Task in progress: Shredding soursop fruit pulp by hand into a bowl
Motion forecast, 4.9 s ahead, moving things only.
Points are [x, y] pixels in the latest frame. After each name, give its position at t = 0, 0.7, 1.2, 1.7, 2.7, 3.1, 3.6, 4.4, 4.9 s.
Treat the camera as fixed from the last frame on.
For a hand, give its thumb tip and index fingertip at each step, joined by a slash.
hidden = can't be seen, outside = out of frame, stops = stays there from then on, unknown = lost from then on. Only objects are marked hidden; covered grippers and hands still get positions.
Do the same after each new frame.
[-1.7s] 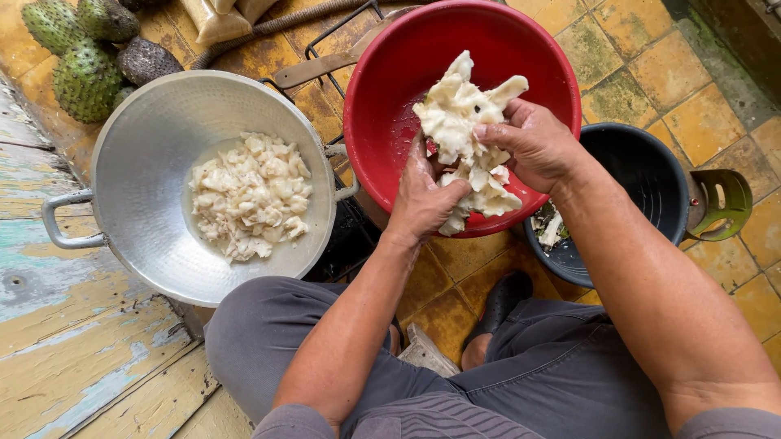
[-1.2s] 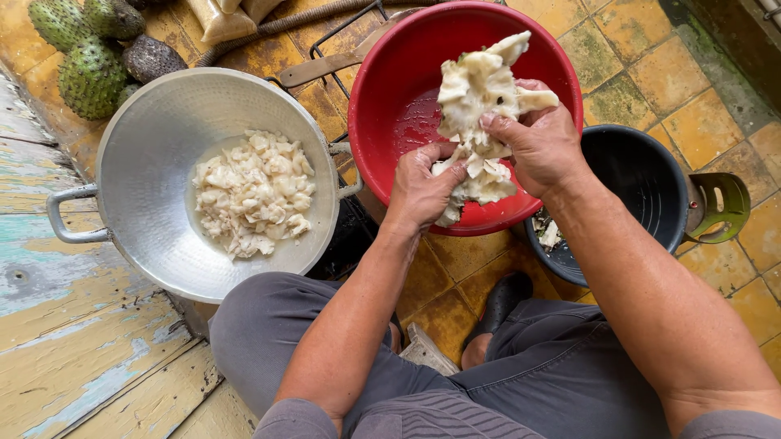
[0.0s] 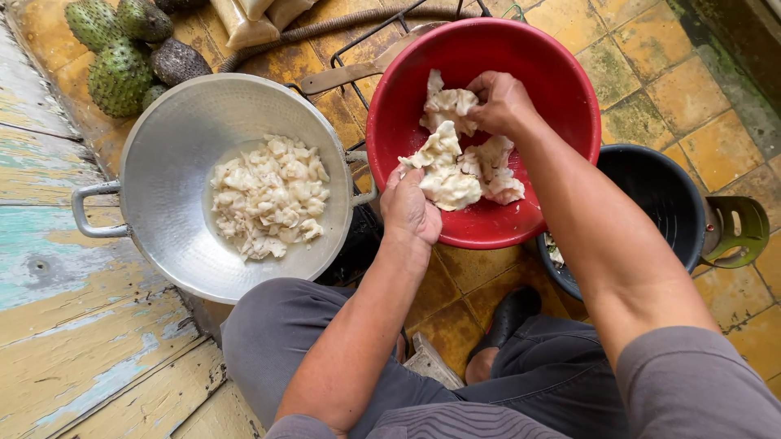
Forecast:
large white soursop pulp chunk: [442, 168] [477, 161] [488, 179] [486, 182] [478, 177] [474, 177] [472, 172] [480, 177] [482, 178]
smaller white soursop pulp chunk: [448, 106] [469, 103] stops
left hand: [419, 172]/[405, 160] [476, 174]/[455, 156] [494, 187]/[464, 171] [496, 193]/[471, 169] [475, 185]/[455, 165] [463, 182]/[448, 165] [462, 180]/[451, 167] [473, 186]/[457, 163] [482, 189]/[463, 168]
right hand: [471, 121]/[470, 95] [521, 171]/[526, 138] [521, 177]/[527, 148] [525, 177]/[524, 159] [526, 180]/[533, 153] [536, 179]/[529, 173] [563, 148]/[542, 155] [537, 177]/[531, 180] [531, 176]/[533, 182]

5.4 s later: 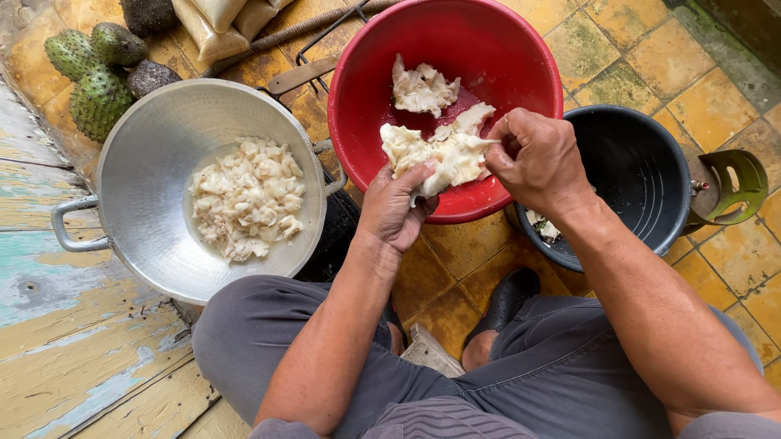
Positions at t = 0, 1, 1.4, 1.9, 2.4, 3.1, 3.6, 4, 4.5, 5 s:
large white soursop pulp chunk: [436, 157] [414, 146] [435, 151] [436, 152] [444, 160] [438, 150] [422, 151] [432, 139] [439, 147] [437, 146]
left hand: [429, 168]/[418, 156] [425, 168]/[397, 150] [445, 169]/[418, 152] [441, 163]/[418, 147] [453, 179]/[436, 152] [452, 169]/[428, 146] [437, 157]/[422, 152] [421, 148]/[407, 139] [437, 157]/[427, 150] [434, 150]/[429, 147]
right hand: [496, 143]/[498, 147] [479, 138]/[472, 133] [462, 159]/[462, 146] [470, 158]/[467, 136] [470, 151]/[476, 157] [469, 152]/[468, 159] [454, 167]/[458, 155] [474, 158]/[479, 160] [459, 159]/[464, 162] [452, 163]/[454, 155]

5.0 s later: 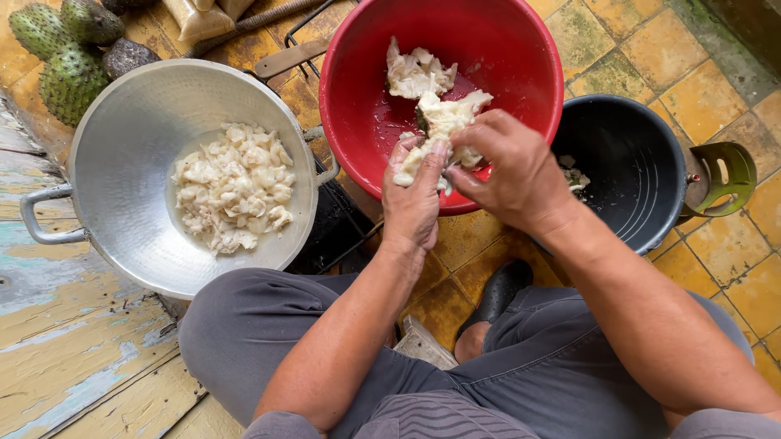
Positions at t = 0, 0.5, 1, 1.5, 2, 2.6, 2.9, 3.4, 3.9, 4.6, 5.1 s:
large white soursop pulp chunk: [439, 138] [442, 145] [439, 142] [433, 137] [435, 139] [438, 139] [438, 133] [433, 125] [400, 111] [415, 111] [432, 114]
left hand: [436, 142]/[429, 139] [444, 149]/[436, 145] [440, 148]/[433, 145] [434, 144]/[423, 141] [432, 144]/[427, 147] [435, 143]/[426, 142] [427, 140]/[421, 136] [433, 146]/[417, 137] [395, 131]/[388, 122] [426, 146]/[407, 124] [439, 148]/[417, 128]
right hand: [455, 155]/[457, 147] [471, 145]/[469, 151] [464, 149]/[462, 146] [461, 156]/[456, 142] [456, 163]/[454, 152] [469, 137]/[477, 151] [486, 138]/[476, 133] [461, 144]/[464, 146] [462, 164]/[475, 173] [447, 159]/[446, 144] [459, 152]/[475, 160]

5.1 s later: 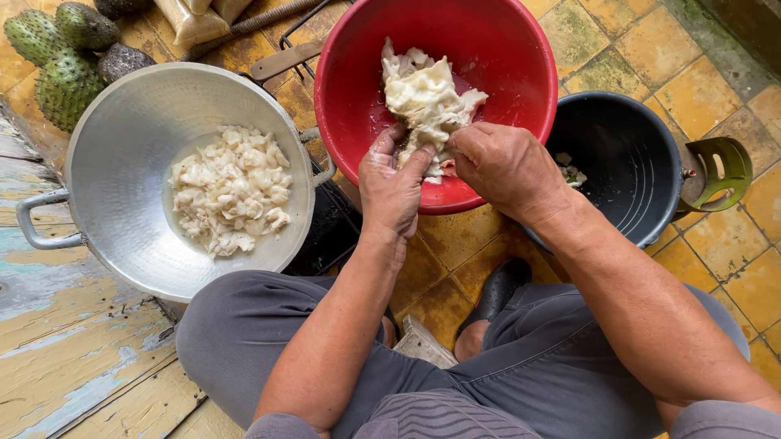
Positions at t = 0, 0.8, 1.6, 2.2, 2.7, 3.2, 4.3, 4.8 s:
large white soursop pulp chunk: [427, 112] [378, 99] [368, 101] [383, 100] [410, 110] [422, 120] [397, 108] [401, 112]
left hand: [434, 146]/[412, 127] [385, 131]/[368, 115] [376, 127]/[358, 114] [387, 132]/[375, 118] [435, 140]/[416, 133] [442, 142]/[431, 146] [389, 122]/[389, 132] [414, 131]/[407, 134]
right hand: [455, 150]/[470, 158] [469, 139]/[469, 152] [427, 151]/[429, 163] [439, 139]/[433, 141] [435, 151]/[437, 131] [444, 155]/[448, 151] [454, 166]/[461, 148] [450, 138]/[452, 133]

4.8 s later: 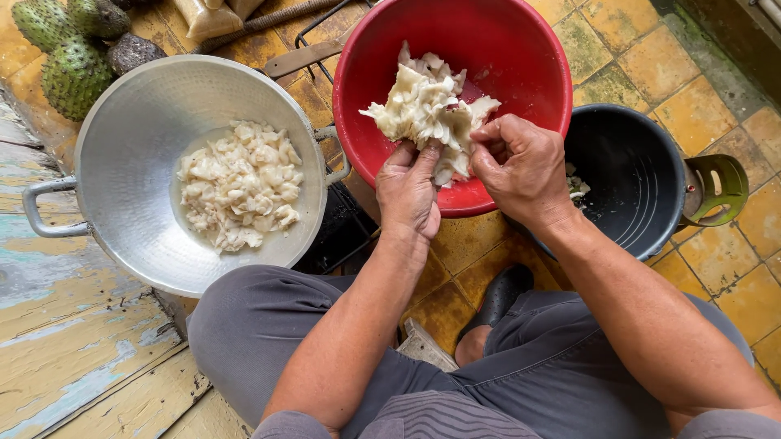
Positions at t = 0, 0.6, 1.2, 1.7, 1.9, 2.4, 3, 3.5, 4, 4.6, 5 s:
large white soursop pulp chunk: [426, 117] [430, 118] [432, 129] [438, 124] [439, 125] [443, 126] [440, 121] [443, 121] [438, 123] [428, 107] [442, 111]
left hand: [437, 137]/[429, 139] [436, 140]/[427, 139] [435, 150]/[423, 148] [446, 148]/[438, 149] [455, 148]/[445, 149] [450, 146]/[447, 153] [443, 141]/[443, 145] [438, 137]/[437, 140] [422, 133]/[421, 135] [423, 134]/[417, 135] [444, 138]/[437, 142]
right hand: [474, 146]/[476, 141] [487, 155]/[483, 161] [488, 147]/[486, 151] [458, 164]/[465, 140] [460, 167]/[464, 134] [461, 172]/[469, 144] [452, 160]/[455, 153] [448, 168]/[460, 169] [453, 179]/[470, 179] [483, 154]/[490, 153] [465, 152]/[474, 146]

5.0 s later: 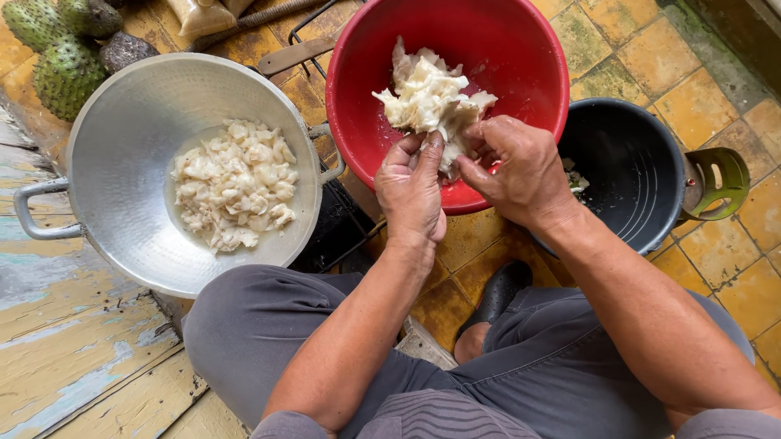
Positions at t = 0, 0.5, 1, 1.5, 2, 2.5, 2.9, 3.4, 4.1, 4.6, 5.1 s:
large white soursop pulp chunk: [431, 109] [434, 108] [433, 107] [417, 104] [423, 111] [421, 108] [419, 107] [416, 106] [414, 101] [421, 105] [433, 107]
left hand: [435, 135]/[428, 140] [434, 133]/[427, 138] [435, 130]/[428, 135] [416, 127]/[410, 132] [418, 132]/[409, 133] [418, 130]/[404, 128] [431, 138]/[404, 135] [435, 134]/[402, 132] [436, 134]/[398, 124] [438, 139]/[404, 125] [445, 143]/[418, 127]
right hand: [456, 149]/[464, 143] [464, 142]/[473, 144] [458, 137]/[464, 135] [443, 164]/[451, 136] [453, 154]/[460, 161] [459, 143]/[475, 124] [471, 147]/[471, 137] [477, 135]/[470, 117] [474, 155]/[466, 135] [476, 146]/[471, 149] [486, 150]/[471, 157]

